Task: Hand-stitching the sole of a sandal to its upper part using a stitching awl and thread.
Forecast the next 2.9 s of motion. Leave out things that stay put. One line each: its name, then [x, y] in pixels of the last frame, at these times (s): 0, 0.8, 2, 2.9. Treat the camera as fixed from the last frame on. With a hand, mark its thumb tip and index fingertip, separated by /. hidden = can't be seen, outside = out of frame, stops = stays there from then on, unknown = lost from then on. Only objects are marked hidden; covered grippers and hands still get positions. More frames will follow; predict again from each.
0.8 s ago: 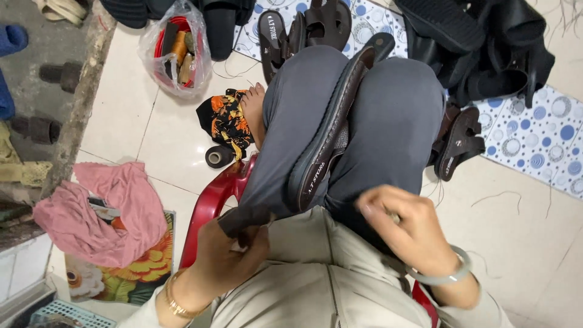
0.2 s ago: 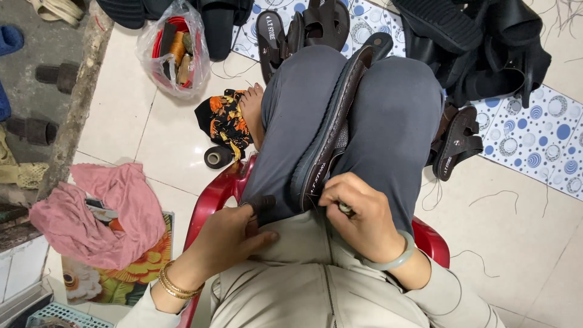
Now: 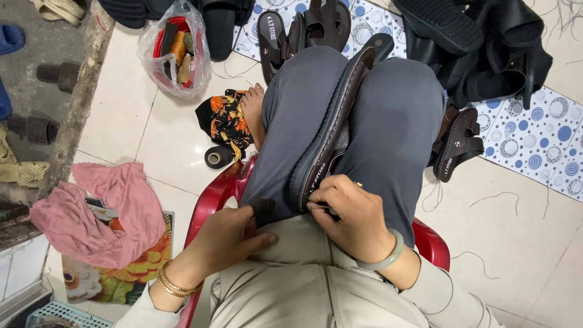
stitching awl: [330, 211] [387, 233] hidden hidden
thin dark stitching thread: [312, 201] hidden [348, 182] [333, 176]
left hand: [273, 240]/[247, 235] [231, 46]/[250, 42] [315, 203]/[297, 182] [285, 198]/[273, 191]
right hand: [322, 198]/[315, 200] [369, 228]/[373, 231] [338, 204]/[316, 169] [324, 200]/[312, 175]

